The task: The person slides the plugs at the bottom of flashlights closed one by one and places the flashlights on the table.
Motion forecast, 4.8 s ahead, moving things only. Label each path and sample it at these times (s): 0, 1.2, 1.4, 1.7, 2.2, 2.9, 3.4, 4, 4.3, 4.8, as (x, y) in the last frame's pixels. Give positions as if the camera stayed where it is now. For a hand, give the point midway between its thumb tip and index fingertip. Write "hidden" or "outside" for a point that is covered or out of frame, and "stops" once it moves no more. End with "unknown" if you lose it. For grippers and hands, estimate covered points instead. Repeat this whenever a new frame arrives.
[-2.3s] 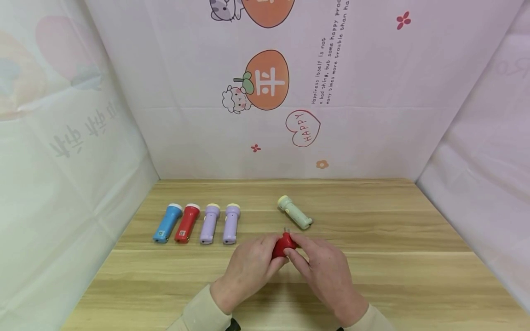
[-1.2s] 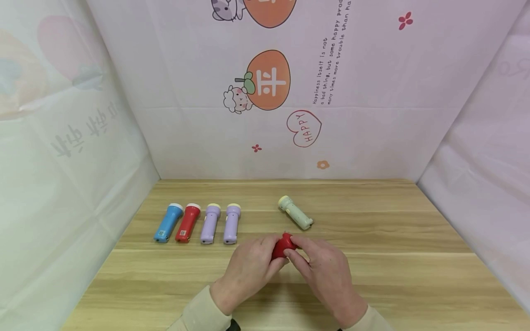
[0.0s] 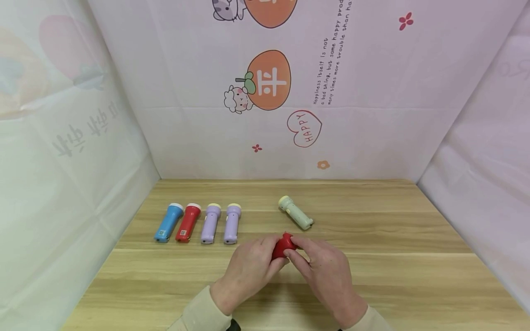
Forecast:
all-red flashlight: (277, 249) (277, 249) (277, 249) (277, 249) (276, 248) (274, 247) (270, 243) (266, 240) (264, 238) (263, 236)
left hand: (289, 250) (288, 250) (288, 251) (288, 250) (289, 247) (287, 244) (283, 241) (280, 239) stops
right hand: (293, 248) (293, 250) (293, 250) (293, 251) (293, 249) (290, 249) (289, 246) (297, 242) (301, 239) (304, 244)

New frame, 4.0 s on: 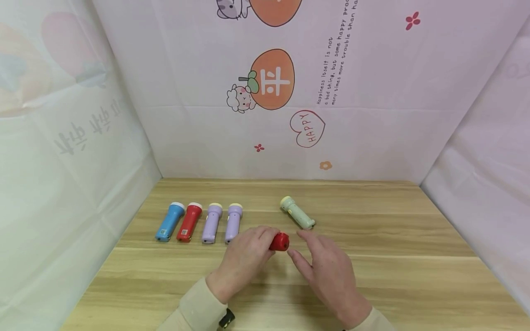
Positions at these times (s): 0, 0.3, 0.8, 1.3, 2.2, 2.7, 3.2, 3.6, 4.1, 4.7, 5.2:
all-red flashlight: (267, 241) (265, 239) (265, 236) (264, 234) (262, 234) (261, 233) (258, 228) stops
left hand: (282, 240) (281, 239) (279, 240) (277, 239) (273, 242) (271, 243) (268, 242) (264, 239) stops

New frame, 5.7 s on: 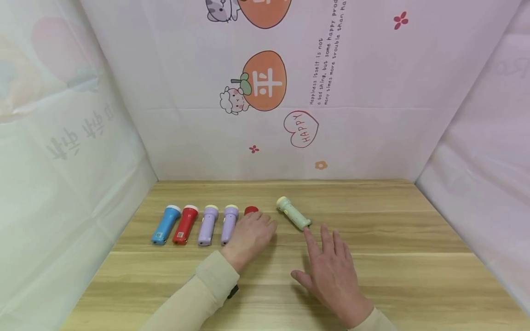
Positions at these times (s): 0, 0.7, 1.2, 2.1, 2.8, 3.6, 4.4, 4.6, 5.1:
pale green flashlight: (293, 213) (293, 213) (293, 213) (293, 214) (292, 215) (290, 216) (286, 219) (283, 221) (280, 224)
left hand: (274, 229) (294, 220) (299, 218) (303, 220) (304, 221) (301, 223) (297, 227) (295, 228) (291, 229)

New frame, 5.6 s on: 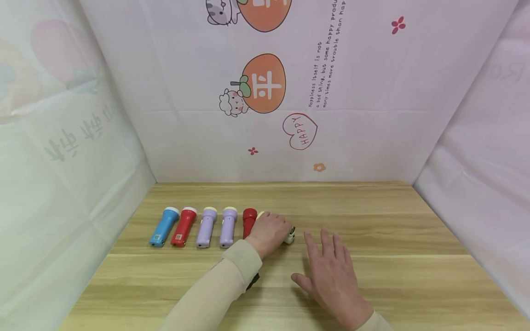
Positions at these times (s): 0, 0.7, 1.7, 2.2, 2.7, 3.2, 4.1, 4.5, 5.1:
pale green flashlight: (276, 227) (272, 230) (277, 232) (281, 234) (282, 237) (283, 240) stops
left hand: (288, 232) (287, 232) (290, 233) (296, 235) (297, 239) stops

